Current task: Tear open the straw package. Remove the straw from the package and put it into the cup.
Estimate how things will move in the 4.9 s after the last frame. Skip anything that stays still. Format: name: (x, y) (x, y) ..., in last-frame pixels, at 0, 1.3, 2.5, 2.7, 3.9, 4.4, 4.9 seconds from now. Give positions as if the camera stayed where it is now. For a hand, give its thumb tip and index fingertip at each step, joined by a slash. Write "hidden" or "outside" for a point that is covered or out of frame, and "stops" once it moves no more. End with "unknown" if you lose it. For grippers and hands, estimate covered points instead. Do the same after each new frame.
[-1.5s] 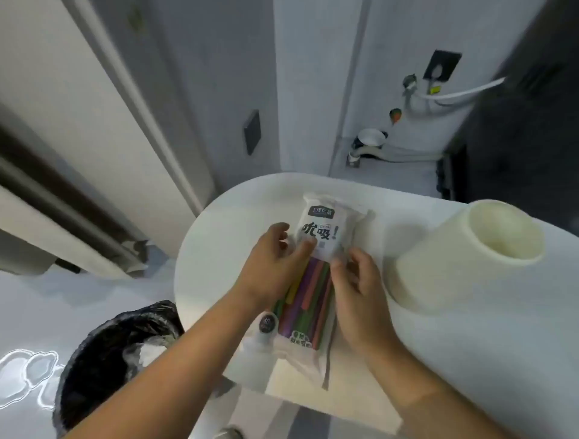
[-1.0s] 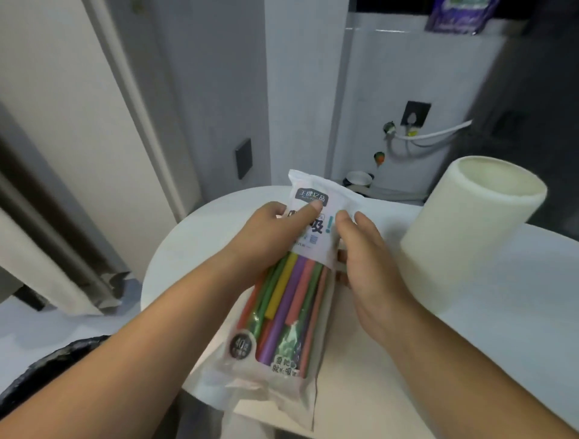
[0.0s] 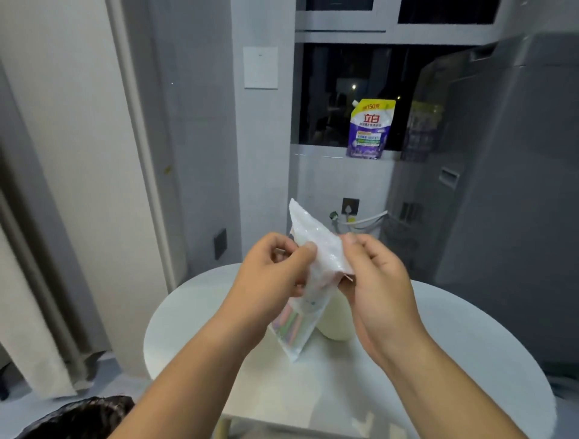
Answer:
plastic straw package: (309, 276) (289, 289) (295, 292) (300, 289) (242, 248) (259, 214) (227, 251)
left hand: (312, 244)/(297, 259) (295, 273)/(292, 279) (288, 280)/(287, 294) (288, 279)/(289, 294) (274, 232)/(281, 229) (313, 233)/(293, 220) (269, 234)/(261, 232)
right hand: (346, 238)/(328, 250) (300, 275)/(292, 281) (301, 262)/(303, 267) (313, 257)/(301, 243) (357, 262)/(325, 262) (365, 270)/(334, 264) (344, 261)/(336, 278)

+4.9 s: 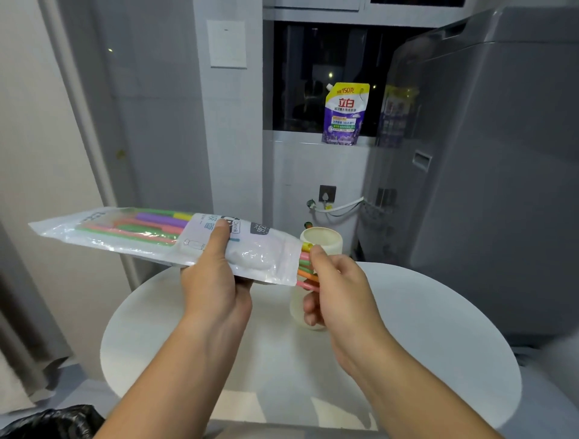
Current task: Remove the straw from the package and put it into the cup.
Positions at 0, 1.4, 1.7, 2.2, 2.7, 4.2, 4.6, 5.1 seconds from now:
plastic straw package: (185, 241) (177, 251) (170, 254) (164, 256) (154, 258) (180, 264) (182, 268) (174, 269)
bunch of thin green, orange, pink and yellow straws: (306, 272) (293, 253) (286, 254) (292, 252) (311, 216) (302, 214) (306, 210) (335, 193)
left hand: (232, 220)/(226, 219) (217, 223)/(208, 226) (211, 225)/(203, 229) (208, 227)/(200, 230) (194, 230)/(187, 234) (218, 237)/(208, 239) (217, 241)/(210, 244) (210, 241)/(205, 242)
right hand: (314, 246)/(307, 266) (322, 238)/(324, 243) (320, 231)/(325, 235) (317, 229)/(330, 242) (367, 188)/(383, 199) (346, 178)/(344, 190) (342, 180)/(318, 181) (395, 147)/(371, 149)

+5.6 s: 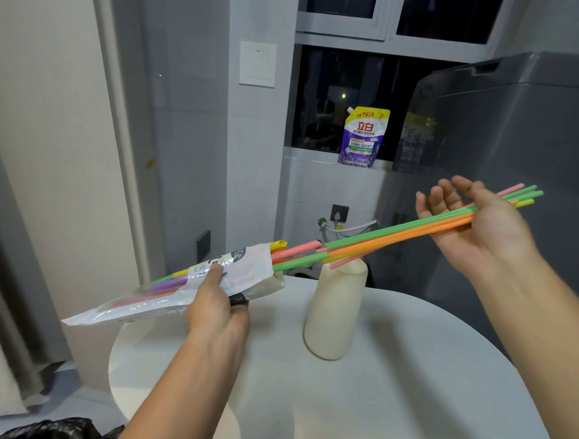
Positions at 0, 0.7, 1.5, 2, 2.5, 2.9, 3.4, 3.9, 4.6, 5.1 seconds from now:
plastic straw package: (185, 290) (187, 289) (186, 290) (189, 291) (190, 289) (189, 288) (207, 271) (216, 274) (204, 277) (207, 276)
bunch of thin green, orange, pink and yellow straws: (427, 226) (432, 215) (428, 215) (366, 231) (354, 249) stops
bunch of thick pink, green and yellow straws: (289, 257) (292, 259) (293, 259) (295, 262) (298, 263) (298, 262) (328, 266) (344, 278) (343, 275) (348, 272)
left hand: (226, 261)/(217, 263) (227, 264)/(219, 265) (227, 264)/(218, 266) (226, 264)/(218, 266) (228, 263)/(222, 263) (230, 261)/(223, 261) (253, 250)/(243, 246) (263, 256)/(250, 250) (251, 256)/(238, 251) (255, 256)/(239, 252)
right hand: (469, 180)/(446, 178) (470, 168)/(445, 170) (462, 165)/(444, 170) (353, 203)/(346, 207) (338, 206)/(353, 201) (382, 185)/(368, 195) (348, 235)/(342, 267) (335, 257)/(336, 267) (383, 256)/(375, 274) (366, 250)/(365, 268)

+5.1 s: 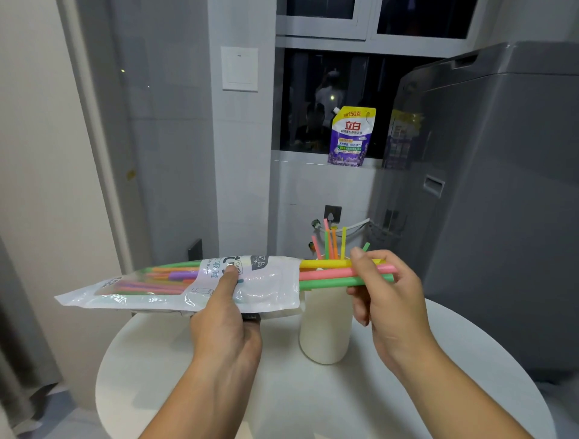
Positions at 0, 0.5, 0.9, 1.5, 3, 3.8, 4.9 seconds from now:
plastic straw package: (192, 287) (192, 288) (177, 295) (166, 298) (186, 295) (188, 287) (194, 287)
bunch of thick pink, green and yellow straws: (337, 273) (350, 264) (379, 240) (414, 226) (358, 238) hidden hidden
bunch of orange, green and blue straws: hidden hidden (284, 266) (279, 264) (293, 274) (298, 270) (328, 273)
left hand: (241, 263)/(225, 259) (239, 265)/(226, 261) (222, 269)/(213, 266) (212, 268)/(201, 267) (231, 272)/(219, 267) (233, 265)/(221, 259) (241, 264)/(227, 258)
right hand: (353, 250)/(353, 268) (367, 238)/(364, 256) (399, 212)/(392, 230) (437, 195)/(430, 212) (349, 208)/(357, 224) (357, 234)/(369, 274) (349, 248)/(348, 272)

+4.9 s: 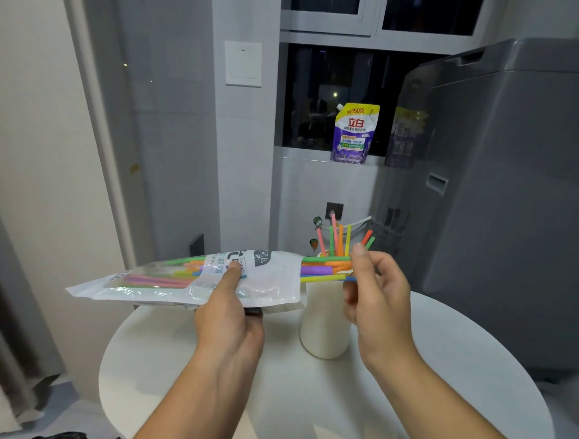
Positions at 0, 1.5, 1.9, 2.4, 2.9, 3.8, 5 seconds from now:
plastic straw package: (197, 281) (208, 283) (206, 283) (187, 285) (178, 291) (197, 290) (196, 290)
bunch of orange, green and blue straws: (330, 268) (347, 275) (357, 274) (381, 253) (427, 208) (384, 181) (370, 193)
bunch of purple and yellow straws: hidden hidden hidden hidden (281, 275) (299, 283) (297, 283)
left hand: (243, 258)/(229, 252) (253, 263)/(241, 259) (251, 263)/(241, 258) (232, 264)/(226, 260) (224, 268)/(218, 263) (240, 272)/(233, 267) (237, 270)/(231, 265)
right hand: (352, 244)/(350, 267) (334, 252)/(335, 261) (354, 248)/(355, 270) (376, 234)/(392, 255) (428, 183)/(455, 199) (370, 163)/(384, 165) (360, 176)/(377, 179)

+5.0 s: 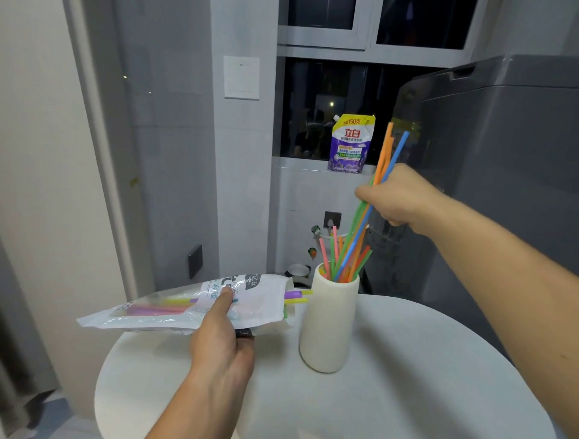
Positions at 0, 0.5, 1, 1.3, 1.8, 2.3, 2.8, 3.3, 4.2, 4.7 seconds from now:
plastic straw package: (194, 305) (198, 305) (198, 299) (200, 282) (200, 275) (190, 287) (181, 293) (182, 297) (189, 298) (193, 298)
bunch of orange, green and blue straws: (367, 206) (341, 261) stops
bunch of purple and yellow straws: (296, 296) (299, 296) (299, 291) (324, 303) (331, 315) (322, 302) (336, 271) (398, 232) (386, 233) (351, 258)
left hand: (236, 284)/(230, 278) (240, 283)/(233, 279) (241, 279)/(234, 273) (249, 268)/(237, 259) (257, 266)/(233, 255) (243, 272)/(228, 264) (229, 273)/(216, 269) (227, 276)/(214, 273) (235, 280)/(221, 276) (239, 280)/(225, 274)
right hand: (357, 189)/(374, 193) (327, 225)/(343, 226) (359, 229)/(358, 254) (338, 277)/(318, 320) (332, 288)/(321, 308) (342, 274)/(329, 300) (386, 238)/(381, 265) (450, 180)/(450, 209) (398, 179)/(415, 201) (340, 225)/(351, 241)

